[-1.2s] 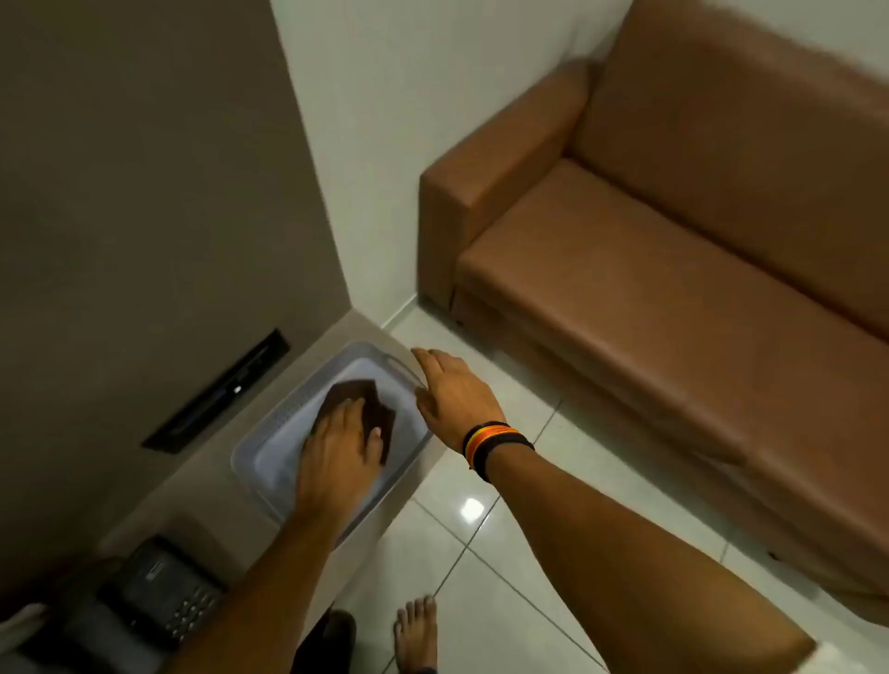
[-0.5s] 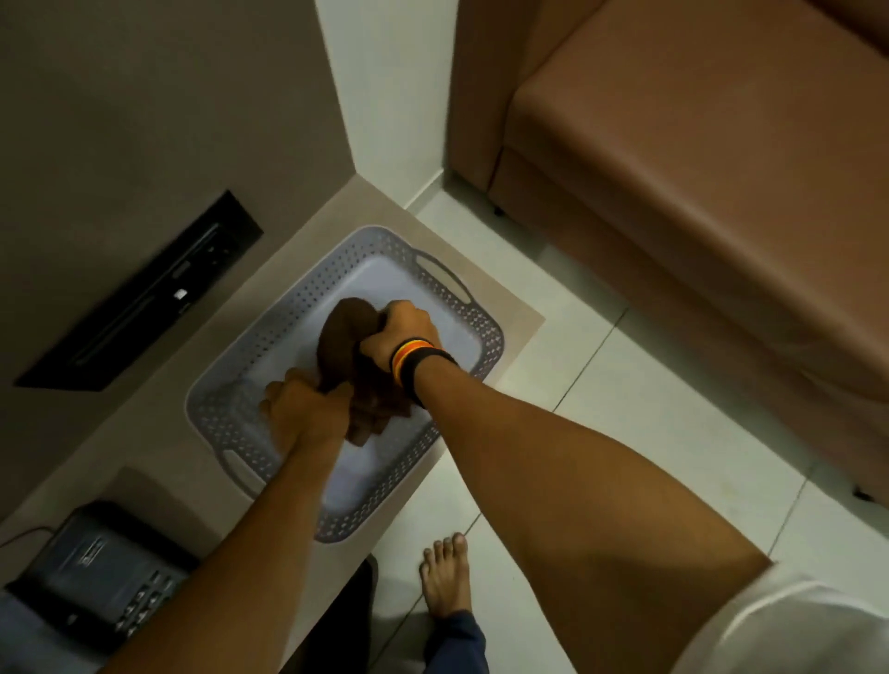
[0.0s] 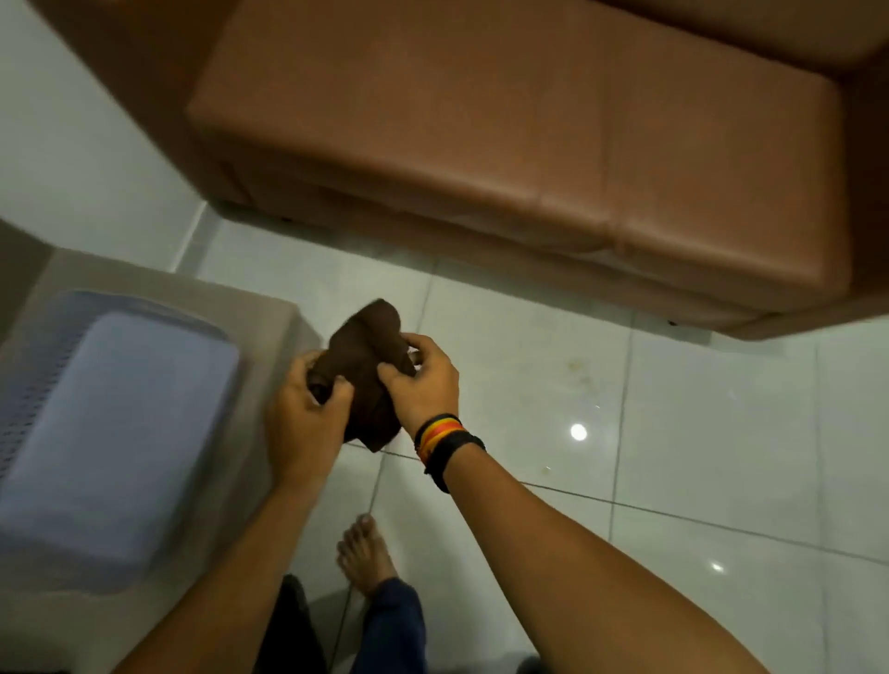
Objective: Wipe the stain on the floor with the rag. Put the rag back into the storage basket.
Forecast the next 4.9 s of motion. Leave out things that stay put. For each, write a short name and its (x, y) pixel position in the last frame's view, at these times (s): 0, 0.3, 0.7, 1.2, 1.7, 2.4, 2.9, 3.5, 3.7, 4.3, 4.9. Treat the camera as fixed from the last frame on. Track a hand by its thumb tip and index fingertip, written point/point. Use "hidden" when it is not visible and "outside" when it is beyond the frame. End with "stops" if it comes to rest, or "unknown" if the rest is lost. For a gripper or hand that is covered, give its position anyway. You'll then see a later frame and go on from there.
dark brown rag: (364, 372) (563, 464) (591, 455) (563, 425) (571, 384) (576, 472) (571, 465) (571, 417) (533, 463) (527, 507) (380, 429)
left hand: (343, 380)/(328, 358) (546, 462)/(537, 448) (539, 443)/(523, 406) (526, 443)/(511, 371) (524, 441)/(510, 370) (510, 444)/(496, 374) (473, 462)/(478, 386) (469, 459)/(477, 384) (467, 461)/(475, 385) (526, 482)/(513, 490) (359, 404)/(352, 402)
right hand: (385, 369)/(394, 343) (571, 457)/(578, 439) (588, 460)/(610, 446) (543, 412)/(556, 393) (552, 372)/(562, 354) (564, 455)/(582, 441) (561, 445)/(579, 432) (560, 400)/(575, 385) (516, 446)/(531, 429) (522, 495)/(521, 494) (394, 405)/(403, 389)

